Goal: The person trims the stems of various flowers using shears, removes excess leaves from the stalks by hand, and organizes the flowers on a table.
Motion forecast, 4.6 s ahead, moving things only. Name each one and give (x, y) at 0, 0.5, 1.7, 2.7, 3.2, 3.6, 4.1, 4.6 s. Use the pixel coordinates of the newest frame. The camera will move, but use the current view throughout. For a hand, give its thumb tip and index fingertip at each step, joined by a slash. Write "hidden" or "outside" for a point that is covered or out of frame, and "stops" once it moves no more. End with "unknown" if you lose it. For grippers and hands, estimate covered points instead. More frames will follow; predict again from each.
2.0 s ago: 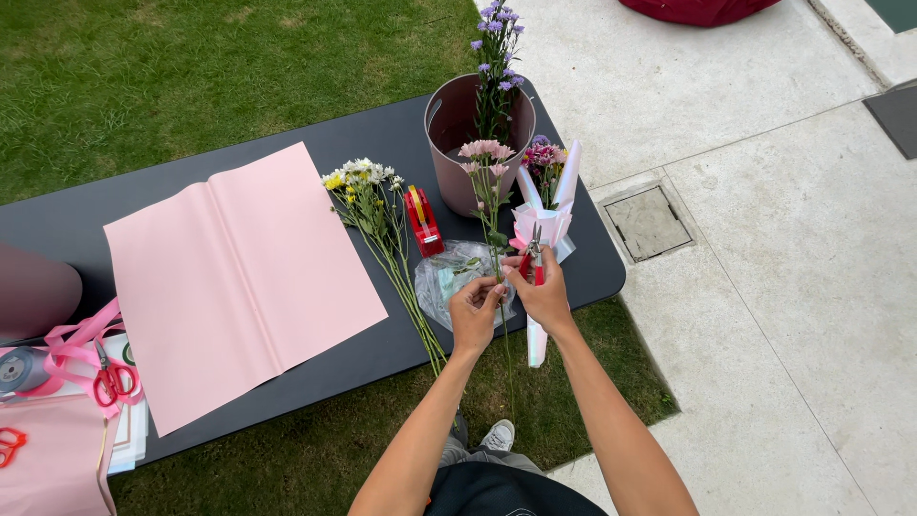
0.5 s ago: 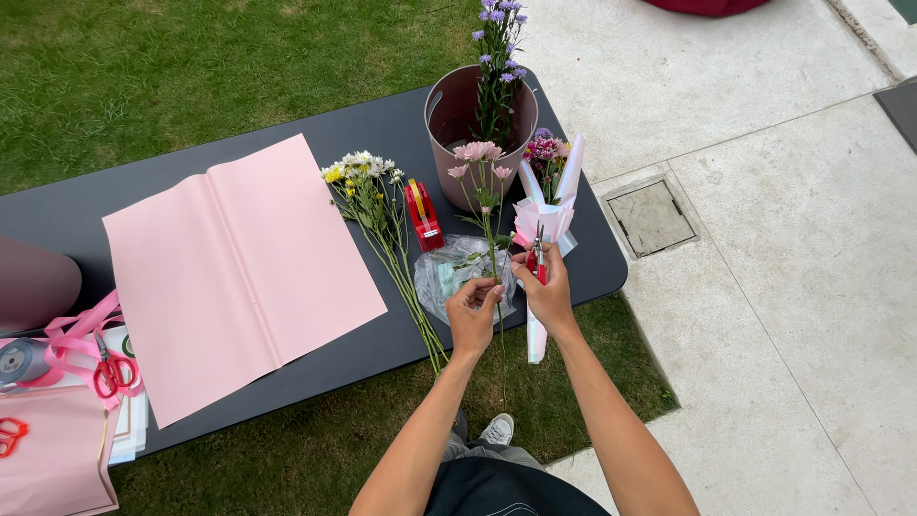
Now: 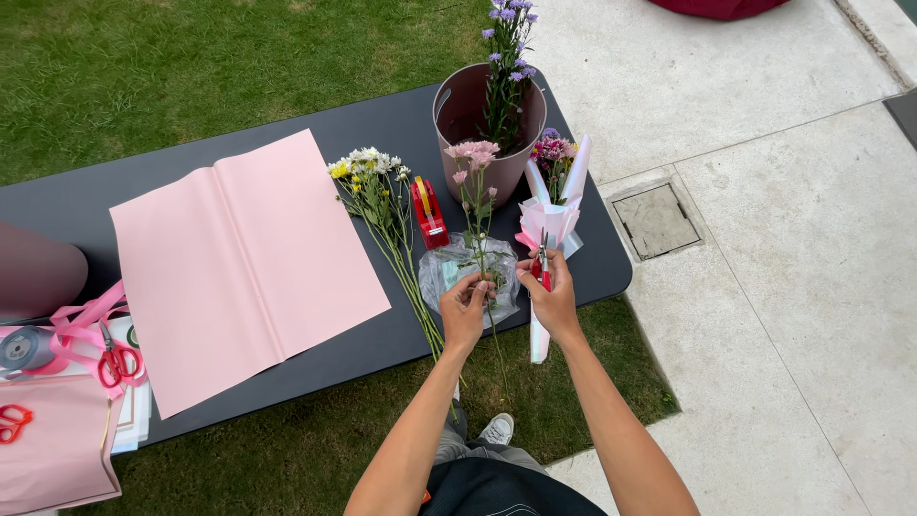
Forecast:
pink flower stem: (477, 218) (408, 222) (405, 218) (399, 200) stops
red-handled pruning shears: (543, 264) (517, 271) (492, 241) stops
purple flower bunch: (504, 72) (504, 72) (504, 72) (504, 72) (501, 58) outside outside (437, 14)
left hand: (482, 284)/(489, 275) (426, 272)/(429, 264) (423, 275)/(414, 265) (477, 165)/(469, 178) (479, 170)/(472, 179) (478, 169)/(472, 179) (504, 76)/(462, 43) (448, 53)/(441, 40)
right hand: (521, 270)/(530, 254) (496, 281)/(505, 263) (483, 245)/(495, 240) (533, 103)/(549, 92) (494, 59)/(519, 62) outside outside/(510, 4) (509, 76)/(492, 27)

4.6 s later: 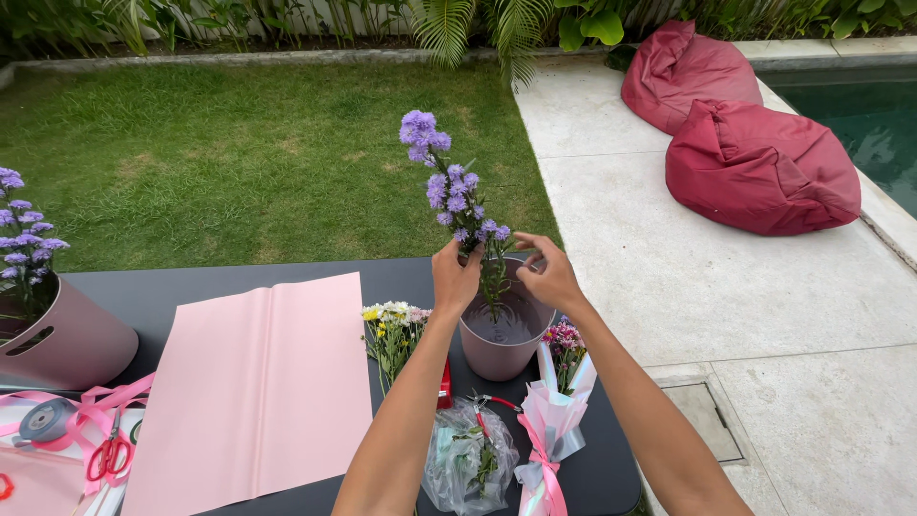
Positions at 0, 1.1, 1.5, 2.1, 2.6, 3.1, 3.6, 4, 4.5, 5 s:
purple flower bunch: (467, 222) (624, 253) (778, 371) outside outside outside outside outside outside outside
left hand: (474, 247)/(472, 235) (467, 337)/(471, 327) (494, 385)/(500, 375) outside outside outside outside outside outside outside
right hand: (521, 273)/(513, 235) (569, 272)/(565, 283) (698, 365)/(696, 366) outside outside outside outside outside outside outside

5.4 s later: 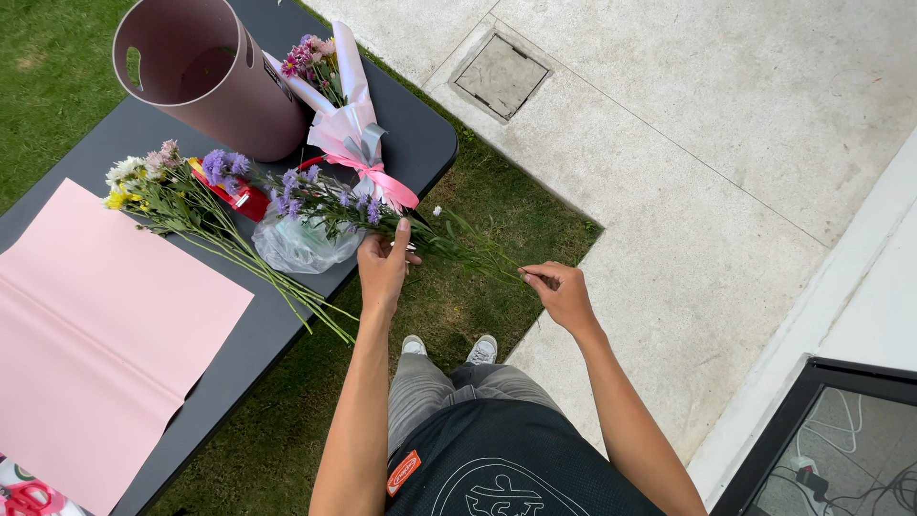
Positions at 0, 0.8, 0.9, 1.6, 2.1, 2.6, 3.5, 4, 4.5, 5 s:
red-handled pruning shears: (307, 165) (307, 165) (307, 165) (307, 165) (307, 165) (307, 165) (307, 165) (312, 195) (303, 191) (320, 178)
purple flower bunch: (358, 215) (385, 139) (387, 139) (361, 166) (236, 226) (126, 344) (136, 327) (170, 349) (186, 362) (212, 359)
left hand: (404, 225)/(404, 243) (463, 215)/(430, 202) (483, 238)/(442, 201) (446, 248)/(416, 221) (363, 260)/(313, 260) (274, 325)/(224, 328) (247, 277)/(214, 285) (265, 267)/(238, 290) (271, 271)/(248, 296) (289, 275)/(266, 304)
right hand: (526, 277)/(522, 272) (513, 285)/(508, 280) (514, 281)/(509, 275) (501, 277)/(497, 268) (434, 291)/(429, 285) (357, 311)/(354, 307) (444, 300)/(473, 285) (318, 192)/(317, 179) (307, 202)/(309, 173) (306, 181)/(321, 187)

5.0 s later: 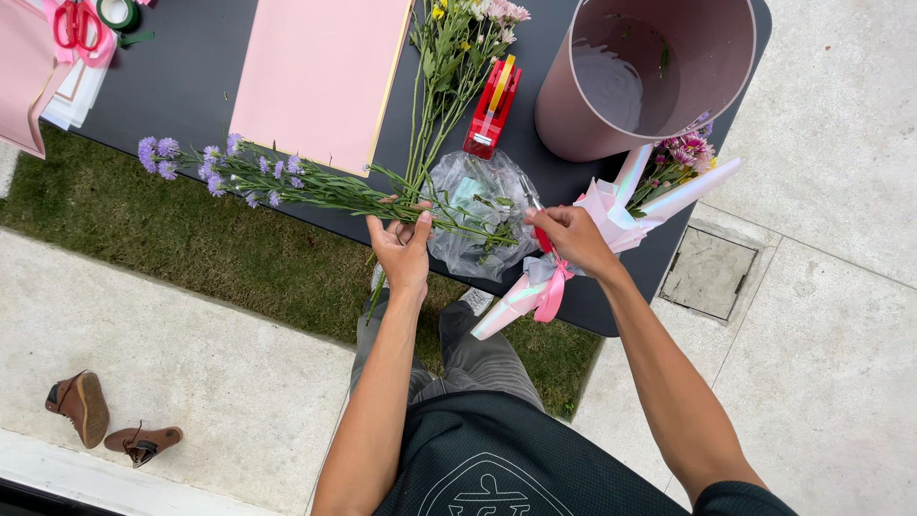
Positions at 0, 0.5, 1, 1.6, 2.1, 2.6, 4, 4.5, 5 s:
red-handled pruning shears: (540, 229) (551, 262) (546, 266) (544, 266) (540, 266) (526, 234) (514, 250) (520, 257) (533, 246)
purple flower bunch: (301, 183) (308, 166) (315, 166) (315, 162) (321, 166) (371, 117) (363, 116) (370, 121) (409, 141)
left hand: (421, 220)/(381, 203) (421, 212)/(378, 191) (422, 215)/(388, 196) (423, 212)/(391, 193) (427, 212)/(398, 192) (450, 207)/(435, 171) (447, 190)/(426, 155) (457, 197)/(433, 162) (474, 223)/(461, 191)
right hand: (532, 216)/(530, 228) (540, 278)/(544, 256) (538, 278)/(541, 261) (536, 279)/(538, 263) (537, 277)/(541, 270) (515, 253)/(522, 229) (502, 263)/(507, 238) (512, 267)/(512, 249) (518, 258)/(519, 242)

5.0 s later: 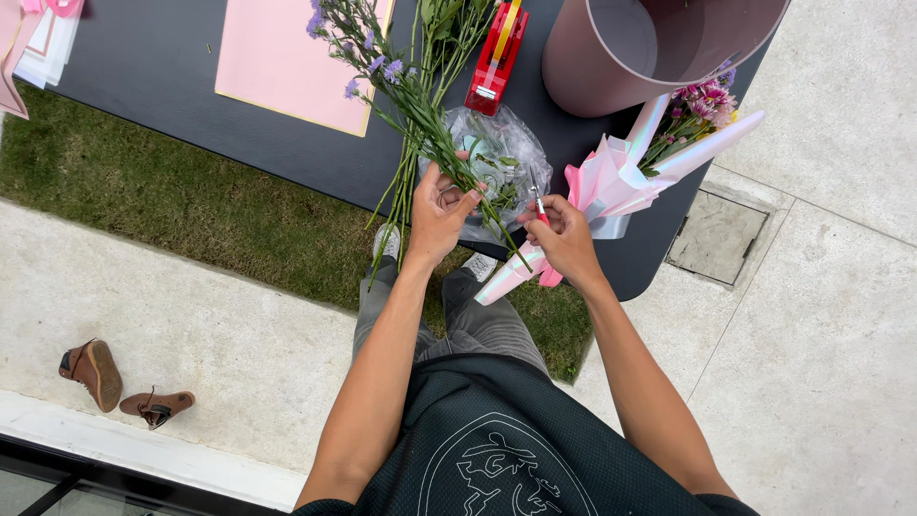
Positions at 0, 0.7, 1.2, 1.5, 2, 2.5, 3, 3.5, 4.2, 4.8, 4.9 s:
red-handled pruning shears: (540, 212) (539, 188) (549, 224) (546, 243) (505, 231) (532, 219) (551, 213) (566, 240) (565, 246) (569, 229) (570, 226)
purple flower bunch: (408, 100) (386, 94) (336, 111) (343, 120) (364, 100) (375, 98) (393, 90) (392, 65) (408, 52) (422, 33) (423, 31)
left hand: (479, 189)/(465, 155) (454, 182)/(437, 147) (437, 177)/(391, 158) (441, 177)/(391, 166) (469, 185)/(421, 167) (470, 187)/(415, 164) (488, 189)/(429, 160) (479, 171)/(437, 141) (492, 152)/(447, 121) (501, 133)/(457, 103) (502, 130)/(459, 99)
right hand: (525, 225)/(525, 209) (515, 204)/(524, 188) (533, 228)/(546, 209) (542, 253)/(558, 223) (501, 238)/(499, 214) (503, 222)/(507, 208) (521, 221)/(530, 205) (556, 244)/(552, 232) (555, 251)/(555, 237) (559, 232)/(554, 225) (560, 230)/(556, 224)

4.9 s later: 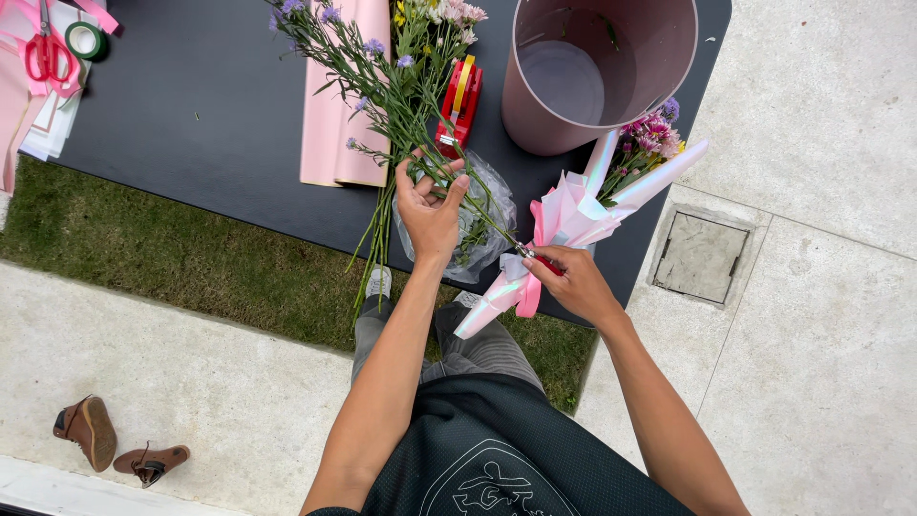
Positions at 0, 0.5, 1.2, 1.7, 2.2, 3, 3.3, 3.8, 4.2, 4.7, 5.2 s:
red-handled pruning shears: (537, 258) (535, 248) (517, 260) (496, 265) (516, 263) (534, 264) (517, 262) (521, 251) (531, 275) (520, 278) (519, 278)
purple flower bunch: (384, 93) (394, 96) (365, 113) (386, 118) (420, 144) (386, 114) (429, 121) (390, 122) (396, 112) (394, 118) (385, 124)
left hand: (464, 174)/(422, 149) (462, 176)/(427, 150) (432, 199)/(404, 166) (451, 214)/(422, 178) (443, 233)/(401, 200) (468, 229)/(462, 227) (483, 238)/(473, 234) (476, 234)/(470, 233) (466, 224)/(462, 226) stops
right hand: (528, 262)/(524, 257) (533, 254)/(530, 257) (515, 245)/(503, 251) (470, 273)/(468, 250) (486, 278)/(486, 255) (516, 272)/(519, 252) (497, 266)/(499, 244) (496, 259)/(500, 236) (513, 281)/(523, 268) (503, 288)/(526, 274) (500, 284)/(523, 279)

